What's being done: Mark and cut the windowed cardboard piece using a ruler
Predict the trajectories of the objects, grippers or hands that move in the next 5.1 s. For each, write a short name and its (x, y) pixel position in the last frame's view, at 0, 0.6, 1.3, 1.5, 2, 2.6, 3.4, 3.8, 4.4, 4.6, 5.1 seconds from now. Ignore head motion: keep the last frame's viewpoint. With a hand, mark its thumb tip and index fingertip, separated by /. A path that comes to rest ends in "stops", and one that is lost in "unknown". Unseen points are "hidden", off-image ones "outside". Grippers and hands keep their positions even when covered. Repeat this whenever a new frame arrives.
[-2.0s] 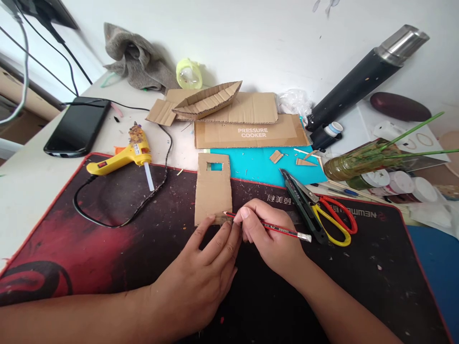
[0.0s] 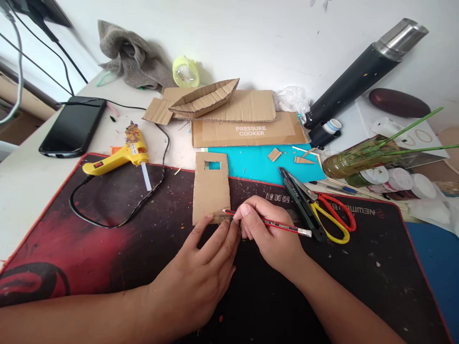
cardboard piece with window: (212, 188) (212, 188) (212, 188) (212, 188) (212, 188) (212, 188) (223, 193) (223, 200) (223, 199) (221, 199) (219, 198)
clear plastic ruler: (217, 219) (217, 220) (221, 231) (226, 242) (226, 241) (206, 234) (231, 268) (211, 253) (222, 224) (214, 234) (218, 224)
red pencil: (267, 222) (271, 218) (286, 210) (284, 215) (288, 213) (273, 232) (266, 222) (271, 222) (267, 224) stops
left hand: (236, 268)/(244, 232) (236, 267)/(243, 234) (231, 271)/(242, 245) (230, 269)/(244, 252) (219, 246)/(219, 241) (188, 228)/(185, 222) (193, 236)/(195, 243) (185, 210)/(194, 218) (202, 225)/(217, 208) (199, 223)/(218, 205) (201, 221)/(215, 200)
right hand: (241, 205)/(235, 223) (249, 200)/(241, 215) (268, 190)/(256, 204) (265, 195)/(254, 208) (269, 197)/(257, 208) (242, 226)/(242, 221) (246, 212)/(237, 208) (250, 211)/(241, 208) (245, 214)/(237, 214) (244, 213)/(236, 212) (244, 214)/(235, 209)

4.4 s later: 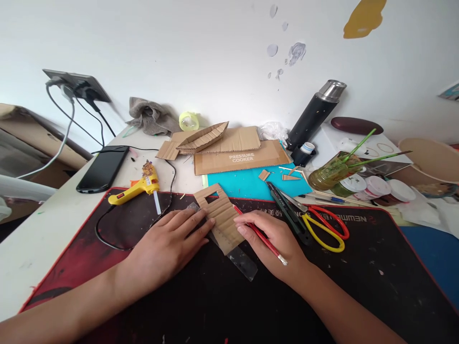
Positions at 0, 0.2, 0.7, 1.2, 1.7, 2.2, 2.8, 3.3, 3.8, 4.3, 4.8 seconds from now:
clear plastic ruler: (222, 239) (215, 249) (218, 240) (221, 239) stops

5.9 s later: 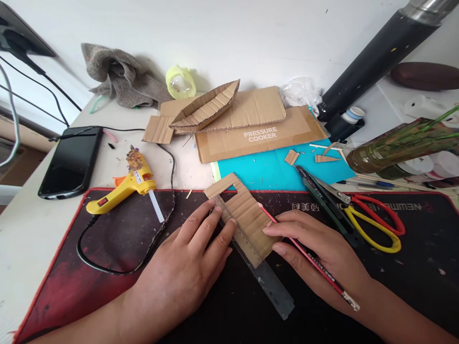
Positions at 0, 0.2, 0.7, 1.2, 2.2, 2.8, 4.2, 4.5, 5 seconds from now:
clear plastic ruler: (251, 253) (251, 253) (249, 254) (276, 293) (287, 307) stops
red pencil: (306, 254) (306, 256) (298, 242) (289, 241) (287, 245) stops
left hand: (226, 245)/(233, 221) (226, 244)/(233, 221) (227, 244)/(233, 220) (242, 273)/(260, 256) (248, 301)/(262, 272) (241, 307)/(264, 276) (246, 305)/(265, 275) (248, 305)/(265, 274) (244, 302)/(264, 272)
right hand: (275, 239)/(264, 234) (276, 240)/(264, 234) (275, 245)/(266, 227) (277, 243)/(261, 231) (274, 244)/(258, 231) (273, 246)/(258, 233) (271, 248)/(259, 232) stops

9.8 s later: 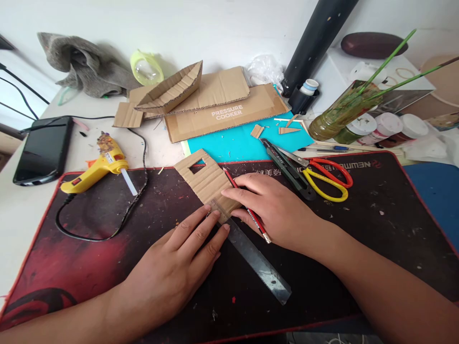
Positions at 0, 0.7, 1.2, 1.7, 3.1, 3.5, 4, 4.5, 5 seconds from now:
red pencil: (246, 204) (246, 204) (246, 204) (246, 204) (270, 195) (264, 200) (263, 203) (259, 205) (258, 205)
right hand: (232, 209)/(221, 198) (232, 209)/(220, 198) (232, 209)/(222, 198) (231, 210)/(222, 196) (242, 181)/(240, 205) (234, 191)/(235, 206) (233, 192)/(232, 210) (228, 197)/(229, 214) (229, 198)/(227, 213)

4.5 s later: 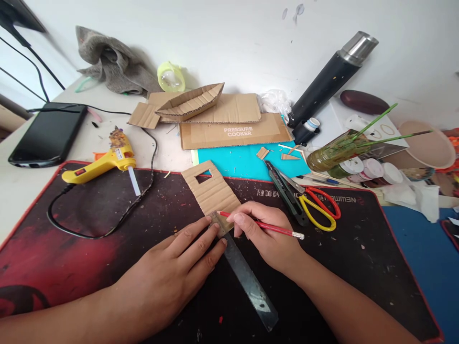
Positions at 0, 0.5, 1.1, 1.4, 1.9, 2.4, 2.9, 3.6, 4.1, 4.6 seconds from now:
red pencil: (260, 225) (259, 224) (258, 226) (258, 229) (258, 229) (258, 229) (258, 228) (264, 224) (278, 212) (261, 224)
right hand: (233, 213)/(231, 229) (233, 214)/(228, 228) (232, 215)/(228, 230) (230, 217)/(232, 235) (231, 217)/(231, 233) (230, 217)/(232, 235) (231, 217)/(229, 232) (236, 211)/(231, 226) (256, 195)/(246, 205) (235, 212)/(229, 229)

